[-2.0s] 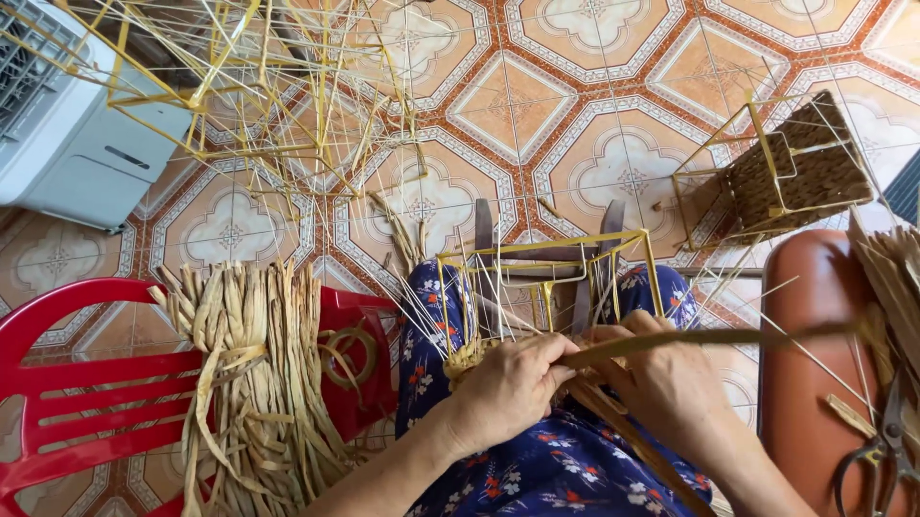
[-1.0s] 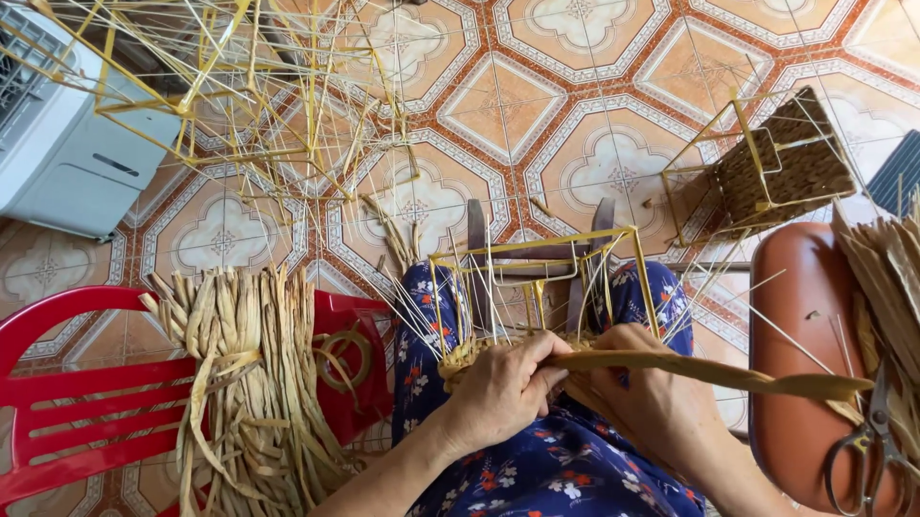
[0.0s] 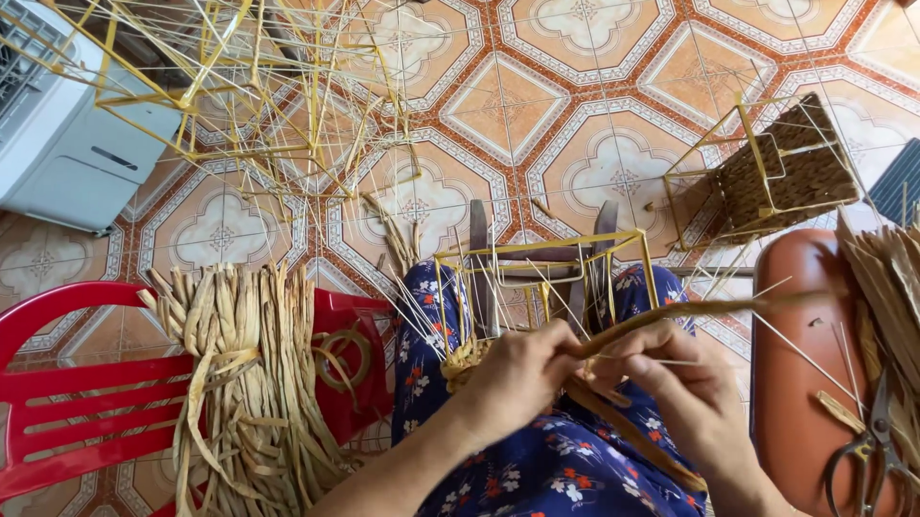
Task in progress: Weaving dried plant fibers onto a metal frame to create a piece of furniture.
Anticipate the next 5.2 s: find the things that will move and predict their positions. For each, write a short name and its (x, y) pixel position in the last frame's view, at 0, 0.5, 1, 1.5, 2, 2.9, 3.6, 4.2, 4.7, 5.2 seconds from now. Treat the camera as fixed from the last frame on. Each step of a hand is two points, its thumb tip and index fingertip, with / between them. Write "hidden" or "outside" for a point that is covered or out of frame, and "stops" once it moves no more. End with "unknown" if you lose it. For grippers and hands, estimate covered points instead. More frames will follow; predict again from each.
shorter dried fiber strand: (687, 309) (635, 370) (599, 387) (617, 398) (663, 435) (645, 425) (650, 356) (641, 358) (699, 401) (708, 374)
longer dried fiber strand: (640, 438) (642, 438) (718, 409) (714, 337) (740, 332) (721, 386) (696, 427) (676, 397) (664, 397) (638, 385)
left hand: (572, 353)/(574, 357) (588, 361)/(588, 359) (579, 357)/(585, 355) (586, 370)/(583, 357) (594, 354)/(595, 349) (606, 361)/(603, 348) (609, 361)/(608, 356) (612, 362)/(616, 359) (624, 368)/(628, 368) (623, 365)/(624, 358)
right hand: (638, 356)/(622, 356) (645, 380)/(653, 359) (613, 421)/(605, 380) (619, 394)/(614, 360) (710, 345)/(684, 353) (658, 433)/(666, 398) (691, 355)/(684, 333) (661, 325)/(651, 296) (622, 286)/(606, 287) (635, 368)/(627, 346)

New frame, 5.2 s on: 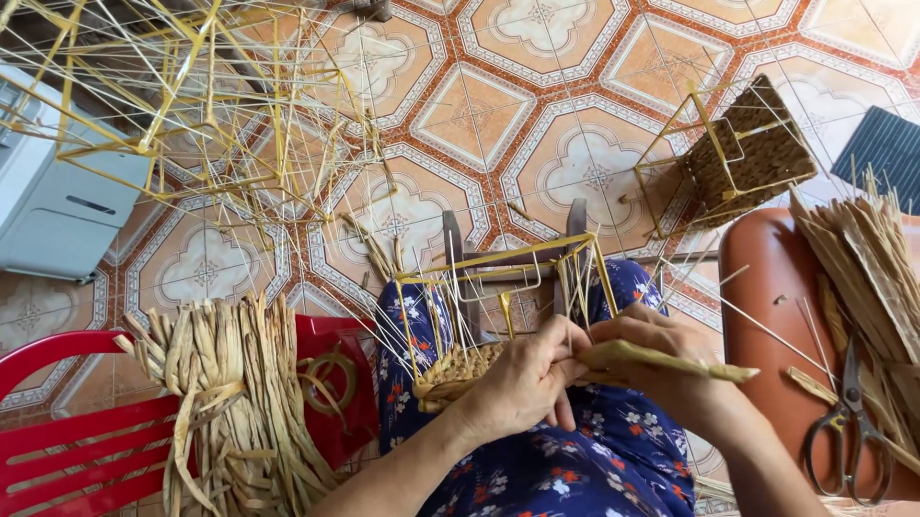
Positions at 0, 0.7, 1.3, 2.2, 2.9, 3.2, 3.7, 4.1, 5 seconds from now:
yellow metal frame with partial weaving: (507, 314) (505, 313) (504, 307) (506, 312) (503, 308) (506, 307) (508, 305) (504, 311) (534, 200)
shorter dried fiber strand: (666, 362) (671, 323) (626, 353) (661, 431) (661, 371) (674, 369) (688, 374) (689, 340) (433, 268)
longer dried fiber strand: (604, 379) (594, 375) (638, 379) (648, 348) (547, 196) (616, 278) (714, 353) (694, 351) (608, 344)
left hand: (585, 362)/(586, 354) (585, 350)/(581, 343) (593, 332)/(602, 343) (616, 361)/(614, 351) (608, 332)/(597, 340) (585, 327)/(583, 316) (604, 349)/(618, 329) (615, 329)/(612, 322) (366, 271)/(346, 258)
right hand: (599, 363)/(590, 342) (651, 341)/(630, 344) (645, 357)/(648, 352) (670, 352)/(666, 332) (614, 296)/(592, 285) (676, 322)/(656, 310) (764, 361)/(758, 345) (677, 339)/(667, 325) (728, 264)/(673, 242)

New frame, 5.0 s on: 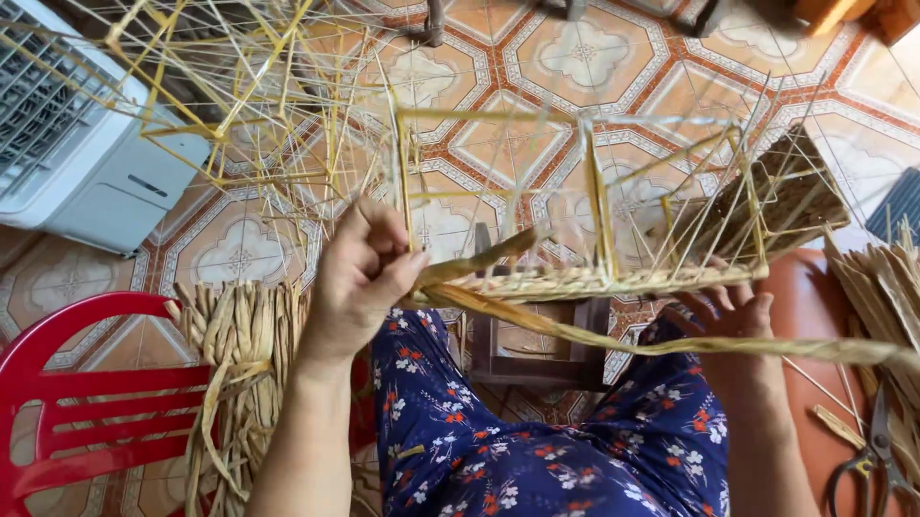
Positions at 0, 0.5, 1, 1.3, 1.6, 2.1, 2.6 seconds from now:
yellow metal frame with partial weaving: (578, 208) (557, 309) (547, 307) (547, 304) (555, 302) (556, 298) (559, 294)
shorter dried fiber strand: (482, 258) (462, 344) (455, 352) (449, 336) (474, 320) (479, 344) (482, 339)
longer dried fiber strand: (647, 346) (546, 410) (486, 385) (473, 382) (496, 397) (496, 393) (510, 396)
left hand: (420, 254)/(403, 240) (434, 346)/(443, 335) (434, 342)/(438, 338) (436, 341)/(446, 327) (455, 336)/(458, 330) (446, 326)/(456, 325) (314, 362)/(303, 362)
right hand: (762, 292)/(705, 267) (684, 355)/(682, 334) (503, 377)/(484, 352) (466, 353)/(456, 344) (478, 345)/(477, 319) (489, 357)/(499, 351) (529, 363)/(522, 346)

